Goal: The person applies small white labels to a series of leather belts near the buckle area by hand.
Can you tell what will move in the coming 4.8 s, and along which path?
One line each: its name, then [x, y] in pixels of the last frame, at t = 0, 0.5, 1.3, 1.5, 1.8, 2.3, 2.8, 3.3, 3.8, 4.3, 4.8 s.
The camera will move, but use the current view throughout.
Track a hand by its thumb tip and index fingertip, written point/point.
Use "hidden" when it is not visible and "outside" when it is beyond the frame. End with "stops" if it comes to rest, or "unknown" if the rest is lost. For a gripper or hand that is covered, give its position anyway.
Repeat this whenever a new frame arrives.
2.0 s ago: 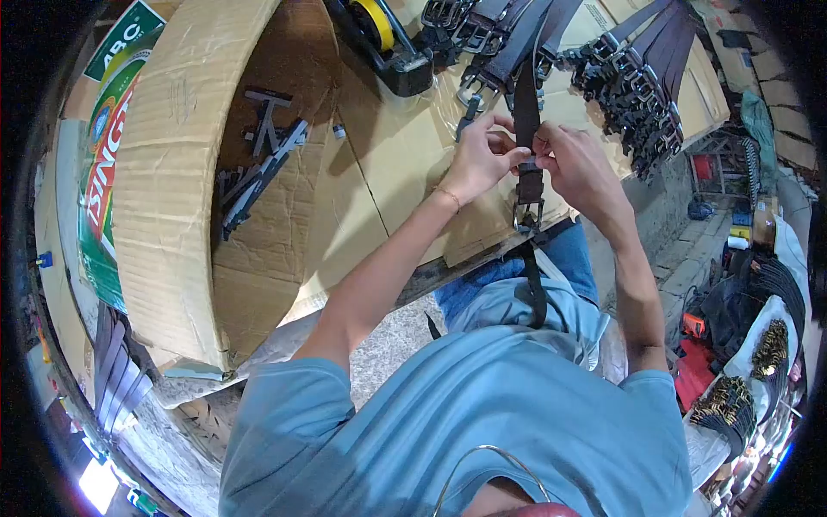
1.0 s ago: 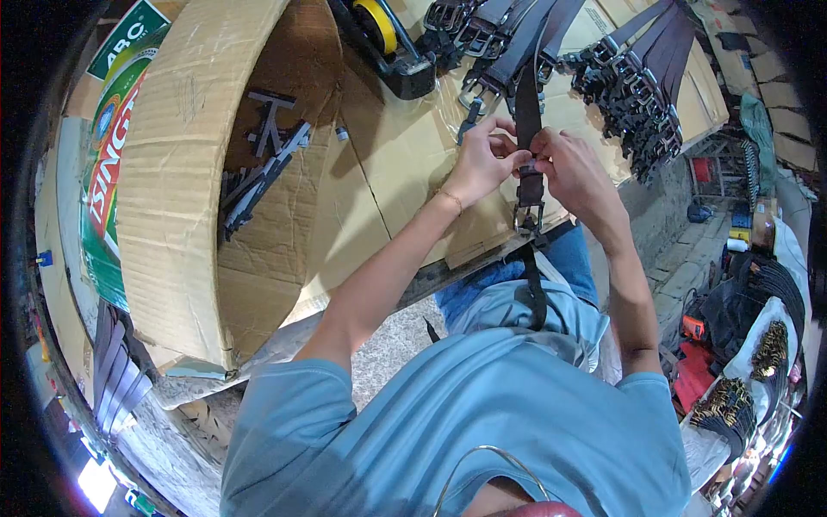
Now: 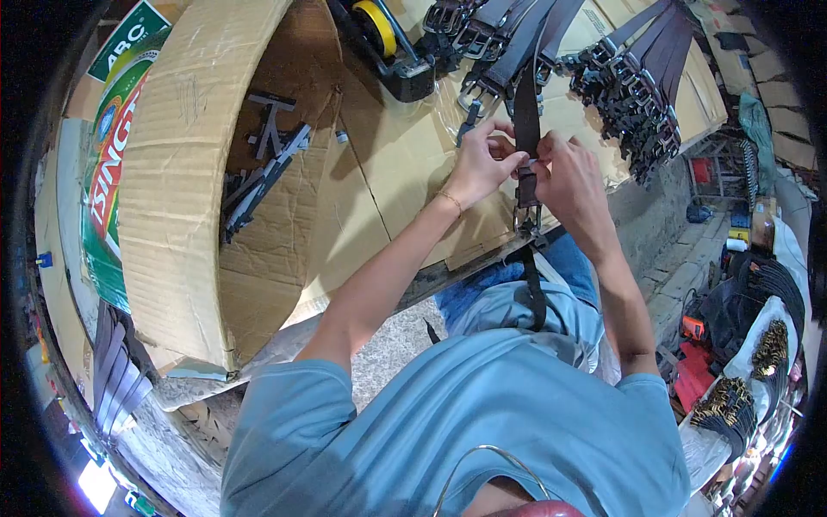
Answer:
right hand: [539, 166]/[548, 156] [567, 160]/[573, 158] [559, 166]/[554, 163] [557, 169]/[555, 169] [551, 183]/[552, 179] [551, 167]/[561, 140] [542, 165]/[564, 143] [549, 168]/[549, 166] [538, 165]/[541, 159] [533, 163]/[539, 159] [534, 158]/[540, 151]

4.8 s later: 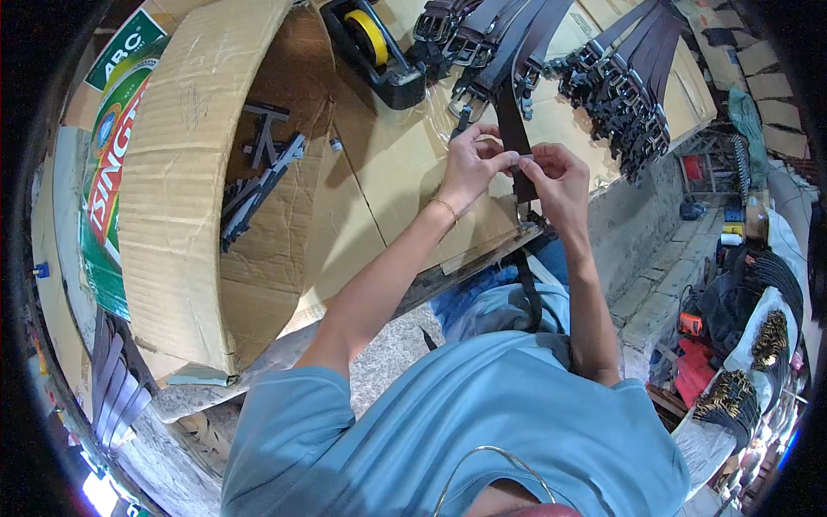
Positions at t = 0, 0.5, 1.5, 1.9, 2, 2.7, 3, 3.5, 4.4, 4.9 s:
brown leather belt with buckle: [509, 111] [513, 112] [516, 114] [525, 114] [524, 115] [522, 116] [521, 116] [520, 117] [567, 110] [579, 134]
small white label: [523, 158] [525, 160] [524, 161] [531, 164] [530, 164] [529, 164] [528, 166] [526, 169] [565, 188] [565, 209]
left hand: [514, 154]/[504, 137] [522, 163]/[507, 135] [518, 164]/[507, 136] [518, 170]/[518, 137] [518, 171]/[518, 137] [522, 173]/[516, 136] [523, 175]/[516, 138] [525, 175]/[515, 139] [561, 200]/[566, 194] [550, 209]/[566, 206]
right hand: [525, 161]/[531, 154] [526, 160]/[531, 153] [529, 164]/[532, 157] [538, 165]/[537, 156] [538, 164]/[537, 154] [541, 165]/[540, 157] [537, 164]/[538, 159] [532, 169]/[536, 161] [573, 156]/[566, 159] [571, 176]/[569, 177]

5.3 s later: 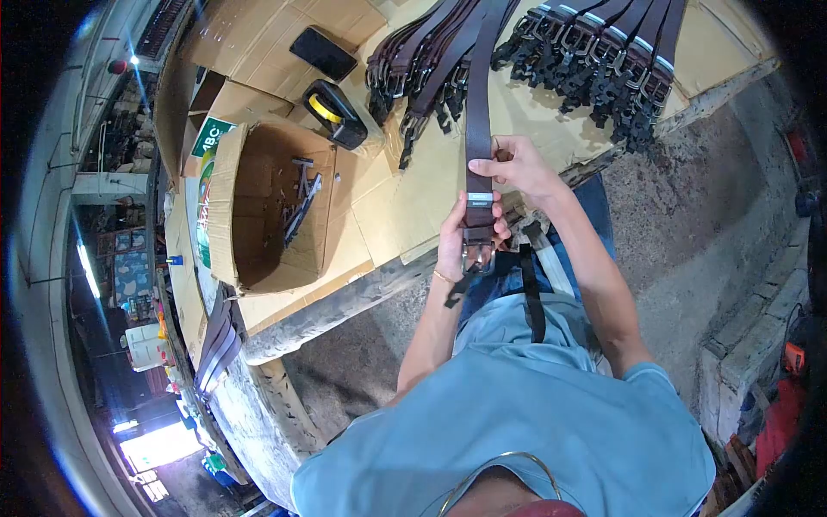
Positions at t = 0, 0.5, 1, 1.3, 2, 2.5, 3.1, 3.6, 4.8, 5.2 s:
brown leather belt with buckle: [478, 119] [483, 120] [507, 130] [526, 132] [509, 143] [513, 159] [489, 164] [494, 168] [493, 174] [490, 175]
small white label: [479, 199] [492, 201] [497, 206] [501, 207] [506, 217] [513, 236] [518, 230] [530, 217] [548, 224] [543, 215]
left hand: [456, 192]/[493, 192] [477, 210]/[499, 210] [512, 228]/[492, 218] [512, 230]/[493, 217] [496, 230]/[499, 219] [500, 244]/[500, 234] [507, 242]/[507, 232] [523, 236]/[528, 231] [546, 232]/[537, 215] [545, 238]/[535, 207]
right hand: [472, 166]/[480, 164] [487, 161]/[489, 161] [507, 198]/[497, 186] [513, 201]/[502, 182] [514, 208]/[509, 202] [525, 234]/[515, 216] [524, 228]/[529, 220] [539, 240]/[546, 218] [558, 240]/[564, 234] [558, 231]/[559, 213]

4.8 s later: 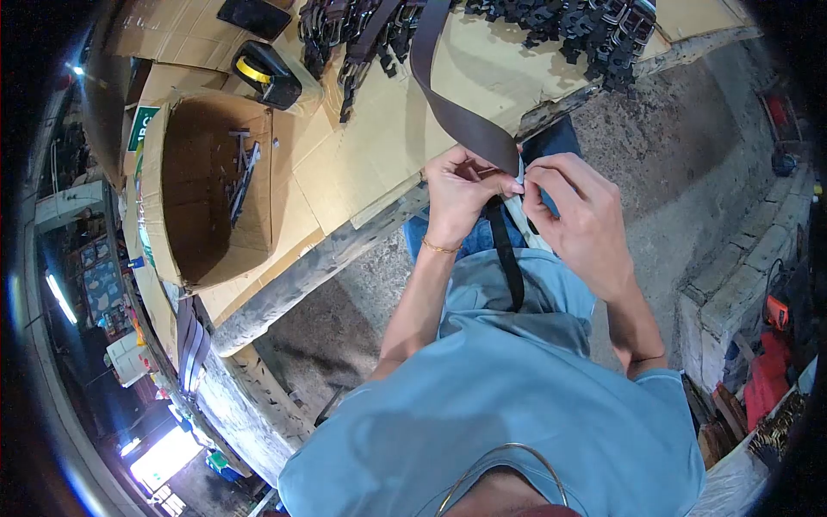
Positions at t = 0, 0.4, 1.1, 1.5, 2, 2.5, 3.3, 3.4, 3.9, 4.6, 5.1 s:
brown leather belt with buckle: [447, 114] [444, 115] [449, 114] [448, 109] [457, 110] [486, 110] [446, 114] [448, 112] [449, 115] [459, 104] [447, 115]
small white label: [521, 171] [514, 160] [515, 169] [510, 171] [517, 178] [495, 202] [466, 206] [466, 203] [468, 220] [481, 202] [473, 202]
left hand: [517, 180]/[505, 160] [517, 188]/[502, 151] [516, 180]/[500, 180] [501, 178]/[497, 183] [510, 185]/[499, 198] [488, 198]/[495, 209] [432, 191]/[478, 186] [428, 187]/[476, 183] [430, 208]/[478, 208] [471, 197]/[487, 202] [465, 205]/[468, 210]
right hand: [535, 190]/[542, 182] [534, 178]/[535, 157] [530, 164]/[530, 154] [523, 166]/[525, 159] [528, 179]/[523, 172] [503, 175]/[484, 167] [456, 154]/[460, 154] [456, 154]/[459, 154] [453, 160]/[465, 160] [467, 147]/[467, 148] [480, 203]/[487, 201]

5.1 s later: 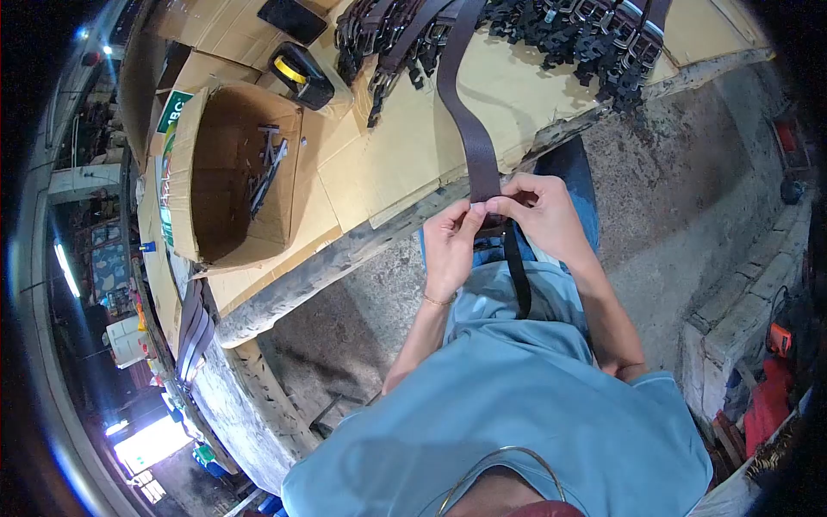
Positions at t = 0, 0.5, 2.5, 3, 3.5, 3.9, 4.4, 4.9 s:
small white label: [487, 206] [486, 209] hidden outside outside outside outside outside

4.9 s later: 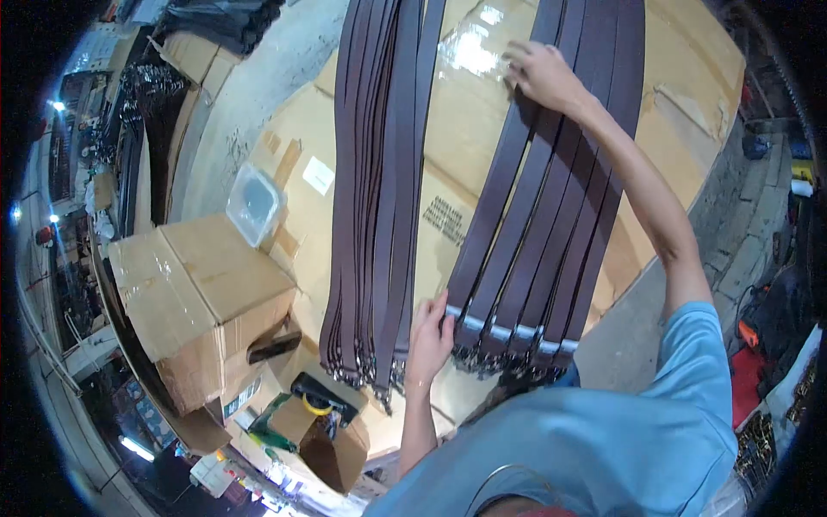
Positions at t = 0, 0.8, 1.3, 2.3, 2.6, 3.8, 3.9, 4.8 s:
brown leather belt with buckle: [507, 155] [500, 172] [516, 124] [515, 142] [513, 155] [499, 189] stops
brown leather belt with buckle: [407, 162] [407, 162] [407, 162] [407, 162] [407, 162] [422, 174] [420, 173] [429, 174]
left hand: [450, 317]/[445, 292] [435, 331]/[430, 314] [434, 331]/[433, 329] [444, 335]/[437, 313] [416, 352]/[404, 334] [388, 408]/[373, 403] [391, 408]/[371, 404] [396, 409]/[384, 397]
right hand: [514, 72]/[509, 56] [490, 236]/[466, 235] [450, 306]/[448, 304] [439, 320]/[433, 316] [442, 310]/[429, 304] [456, 425]/[448, 417] [463, 425]/[457, 416] [459, 428]/[462, 419]

